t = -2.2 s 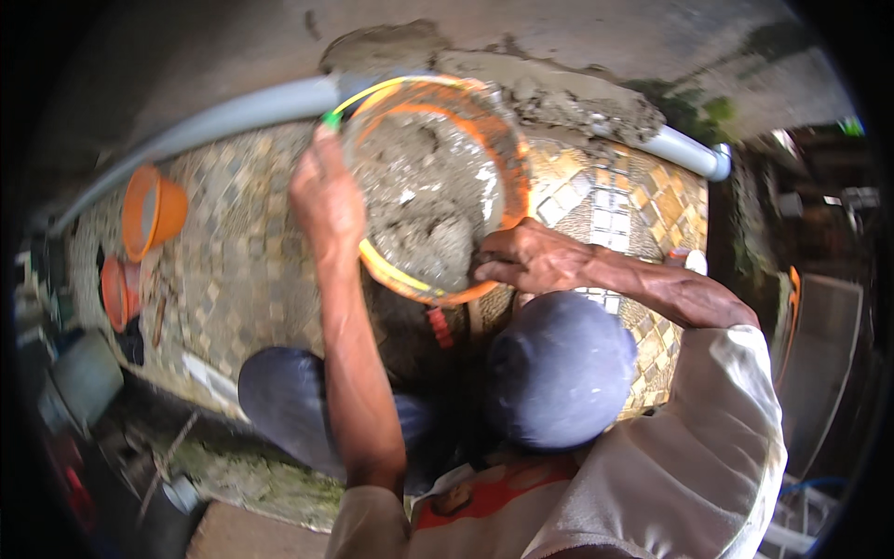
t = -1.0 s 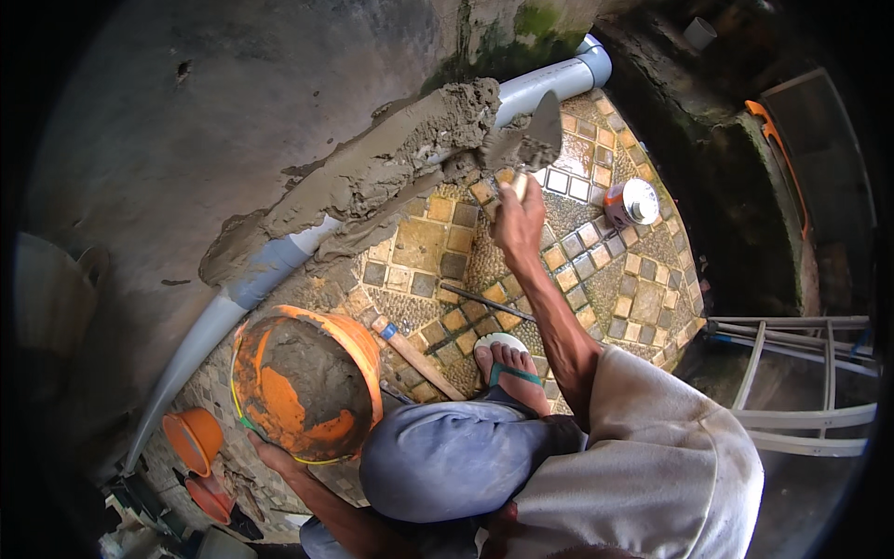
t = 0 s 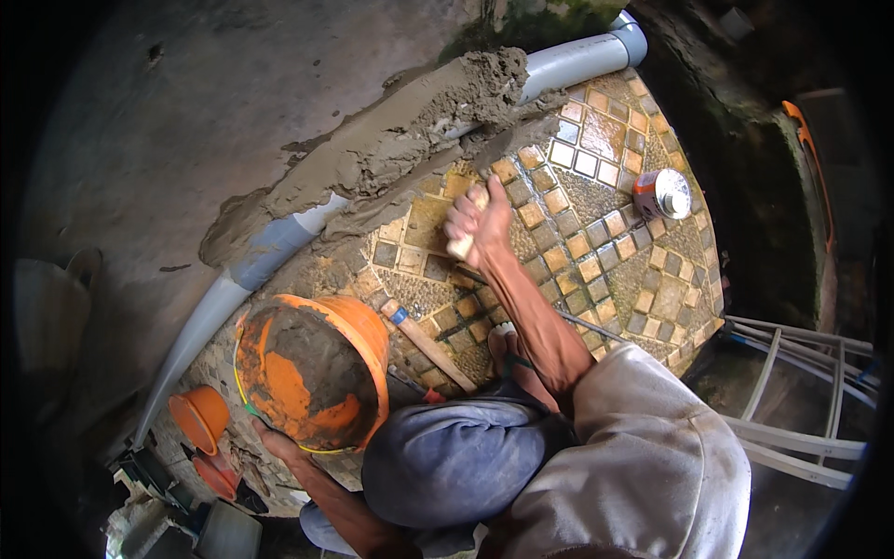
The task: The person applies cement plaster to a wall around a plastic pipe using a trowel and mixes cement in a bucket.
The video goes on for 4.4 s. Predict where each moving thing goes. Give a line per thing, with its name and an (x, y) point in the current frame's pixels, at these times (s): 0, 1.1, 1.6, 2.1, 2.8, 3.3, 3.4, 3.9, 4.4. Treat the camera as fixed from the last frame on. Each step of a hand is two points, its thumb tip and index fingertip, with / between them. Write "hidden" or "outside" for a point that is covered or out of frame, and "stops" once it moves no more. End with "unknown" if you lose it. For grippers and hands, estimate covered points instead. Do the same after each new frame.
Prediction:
orange cement bucket with yellow handle: (311, 373) (311, 366) (310, 370) (309, 370) (312, 370) (316, 364) (316, 363) (331, 334) (317, 364)
metal trowel with wooden handle: (489, 165) (532, 126) (544, 120) (486, 149) (456, 209) (408, 213) (412, 227) (332, 296) (352, 332)
left hand: (251, 416)/(263, 395) (251, 410)/(264, 390) (249, 415)/(260, 396) (250, 414)/(261, 393) (252, 417)/(263, 396) (253, 412)/(265, 391) (252, 411)/(264, 389) (236, 380)/(252, 371) (226, 365)/(256, 355)
right hand: (496, 177)/(478, 199) (537, 124)/(518, 137) (552, 123)/(538, 136) (488, 153)/(469, 169) (470, 225)/(454, 250) (434, 241)/(454, 230) (443, 261)/(451, 239) (386, 294)/(389, 265) (369, 329)/(370, 306)

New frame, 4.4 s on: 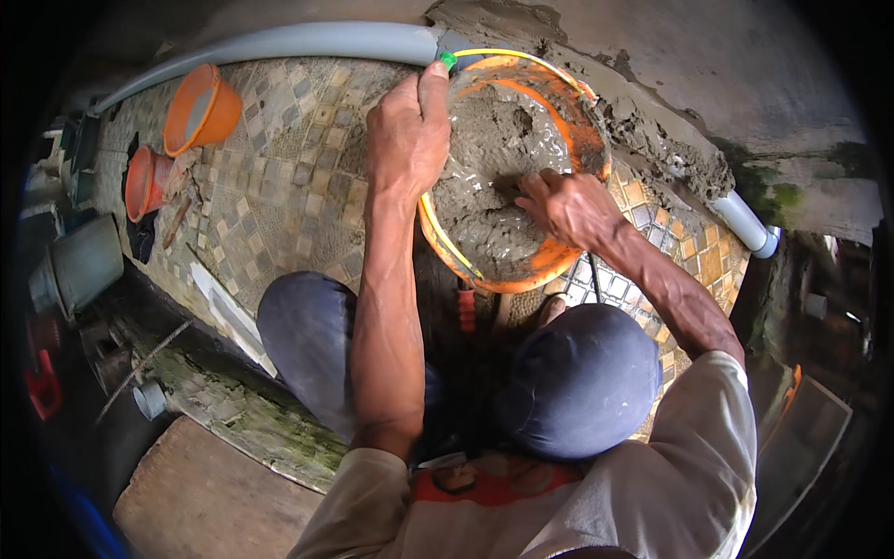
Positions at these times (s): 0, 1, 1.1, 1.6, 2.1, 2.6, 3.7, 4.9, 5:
orange cement bucket with yellow handle: (508, 170) (509, 178) (509, 179) (507, 179) (489, 171) (473, 168) (454, 165) (524, 173) (524, 173)
metal trowel with wooden handle: (503, 184) (523, 238) (529, 239) (506, 242) (640, 220) (742, 202) (742, 213) (566, 140) (559, 159)
left hand: (437, 66)/(439, 99) (438, 76)/(443, 105) (432, 78)/(439, 110) (413, 80)/(423, 116) (378, 90)/(387, 99) (363, 91)/(370, 98) (345, 92)/(356, 104) (449, 63)/(445, 98) (450, 62)/(446, 98)
right hand: (527, 197)/(543, 185) (548, 255)/(550, 241) (549, 257)/(553, 246) (534, 268)/(535, 262) (649, 273)/(627, 270) (725, 191)/(722, 190) (740, 214)/(734, 204) (605, 178)/(611, 171) (593, 193)/(597, 181)

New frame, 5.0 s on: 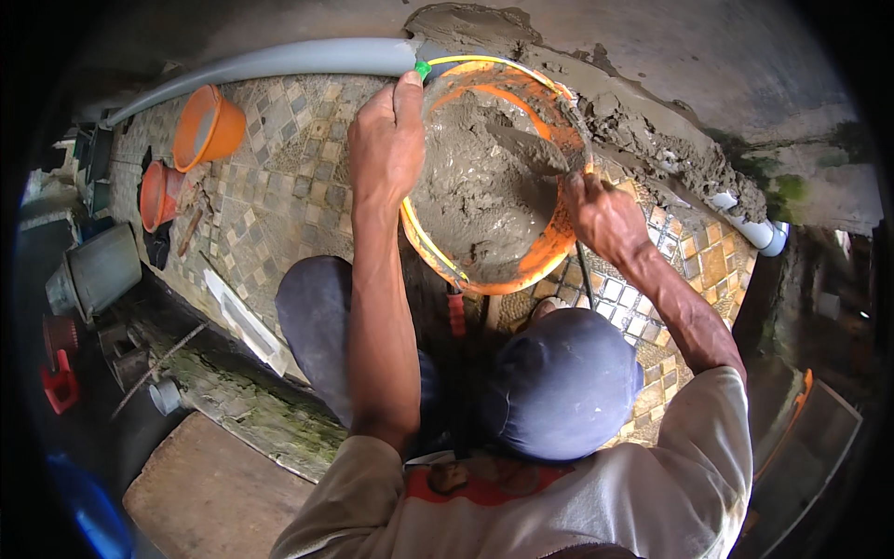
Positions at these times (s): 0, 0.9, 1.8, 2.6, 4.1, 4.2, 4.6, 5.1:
orange cement bucket with yellow handle: (493, 175) (486, 179) (484, 180) (479, 177) (434, 169) (432, 170) (382, 176) (371, 178)
metal trowel with wooden handle: (542, 159) (578, 192) (471, 239) (492, 233) (536, 226) (551, 226) (728, 245) (768, 248)
left hand: (411, 74)/(416, 107) (424, 74)/(434, 107) (412, 79)/(423, 113) (406, 82)/(418, 112) (318, 118)/(330, 121) (315, 121)/(328, 125) (285, 153)/(306, 153) (285, 156)/(309, 156)
right hand: (577, 192)/(583, 180) (619, 212)/(621, 200) (485, 237)/(492, 255) (550, 244)/(539, 233) (561, 275)/(558, 281) (575, 275)/(568, 281) (708, 264)/(697, 260) (746, 240)/(744, 237)

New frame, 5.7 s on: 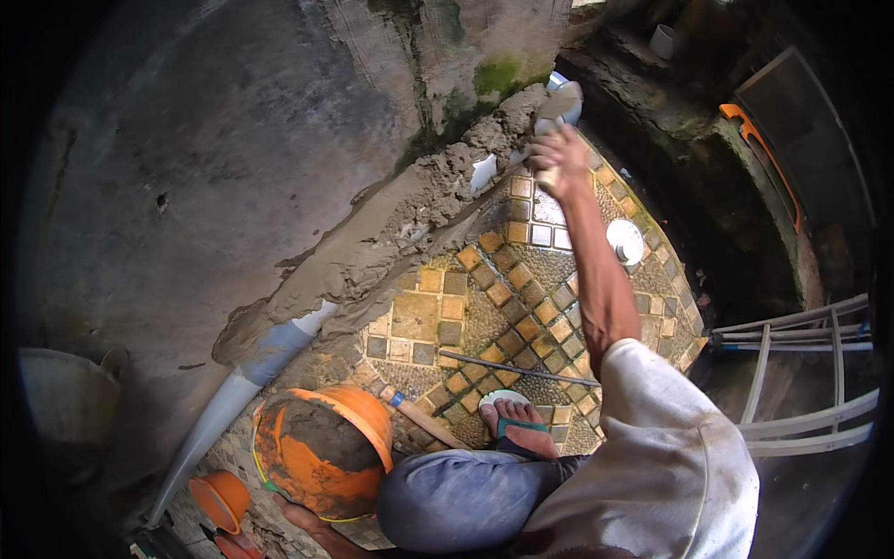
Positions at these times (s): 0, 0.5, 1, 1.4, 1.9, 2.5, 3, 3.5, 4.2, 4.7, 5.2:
orange cement bucket with yellow handle: (323, 453) (326, 453) (326, 459) (324, 448) (326, 452) (326, 451) (336, 437) (330, 444) (335, 424) (336, 445) (335, 452)
metal trowel with wooden handle: (556, 120) (526, 135) (521, 147) (511, 161) (538, 134) (569, 124) (579, 114) (482, 186) (375, 354) (366, 391) (361, 355)
left hand: (272, 492)/(284, 475) (273, 495)/(285, 478) (273, 497)/(284, 479) (272, 494)/(283, 475) (275, 492)/(286, 474) (273, 493)/(286, 474) (277, 485)/(288, 467) (275, 486)/(286, 469) (258, 475)/(266, 461) (256, 452)/(283, 446) (257, 453)/(283, 446)
right hand: (555, 124)/(550, 136) (529, 142)/(525, 158) (535, 159)/(551, 178) (527, 175)/(547, 177) (563, 137)/(575, 132) (592, 132)/(601, 138) (592, 127)/(592, 143) (498, 215)/(506, 218) (428, 375)/(426, 362) (401, 384)/(389, 373) (400, 346)/(406, 342)

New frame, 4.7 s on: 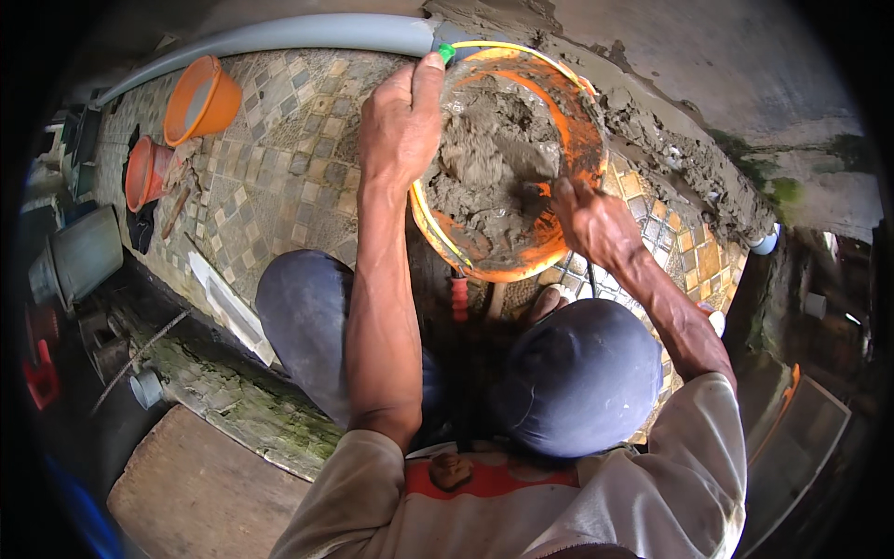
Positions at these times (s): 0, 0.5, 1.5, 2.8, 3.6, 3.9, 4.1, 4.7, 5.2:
orange cement bucket with yellow handle: (507, 162) (506, 165) (518, 166) (458, 151) (384, 153) (366, 157) stops
metal trowel with wooden handle: (531, 168) (599, 151) (538, 215) (547, 213) (734, 255) (719, 282) (719, 258) (709, 215) (689, 205)
left hand: (434, 60)/(437, 95) (443, 60)/(447, 96) (454, 64)/(454, 91) (344, 87)/(355, 90) (297, 126)/(320, 128) (278, 135)/(302, 135) (278, 133)/(301, 133) (278, 132)/(304, 131) (280, 135)/(308, 134)
right hand: (567, 202)/(570, 185) (645, 191)/(641, 194) (579, 231)/(580, 225) (575, 273)/(564, 268) (720, 249)/(719, 252) (710, 285)/(704, 275) (715, 263)/(707, 256) (701, 220)/(690, 214) (682, 207)/(670, 203)

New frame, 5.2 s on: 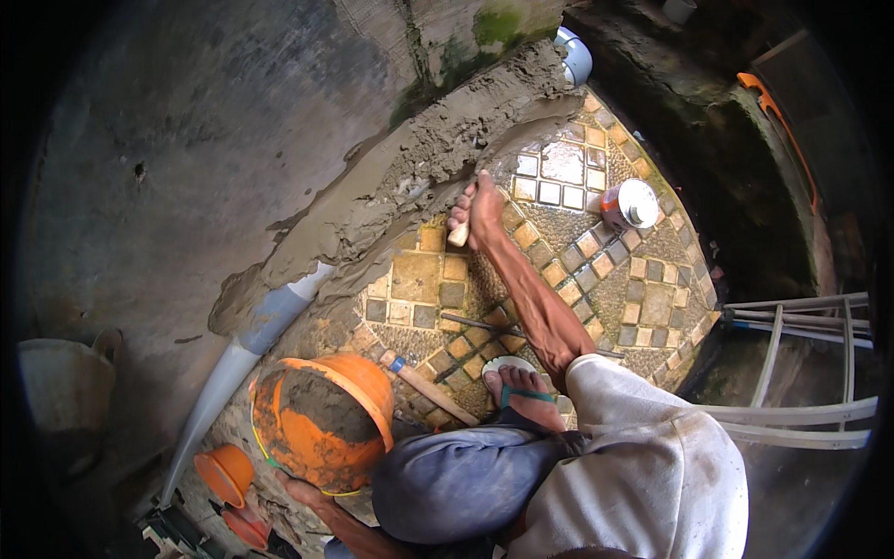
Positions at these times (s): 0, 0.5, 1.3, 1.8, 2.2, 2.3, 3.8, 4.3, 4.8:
metal trowel with wooden handle: (483, 165) (426, 191) (568, 110) (502, 151) (430, 193) (421, 207) (411, 356) (397, 389) (382, 430)
left hand: (275, 471)/(285, 449) (274, 469)/(285, 447) (274, 471)/(284, 451) (274, 471)/(284, 450) (278, 469)/(287, 448) (279, 465)/(288, 444) (252, 428)/(279, 423) (260, 428)/(283, 420) (260, 435)/(284, 427)
right hand: (484, 174)/(471, 190) (426, 199)/(410, 216) (562, 115)/(556, 127) (503, 160)/(493, 177) (434, 201)/(421, 220) (426, 218)/(414, 238) (443, 333)/(454, 326) (413, 394)/(422, 377) (387, 401)/(412, 422)

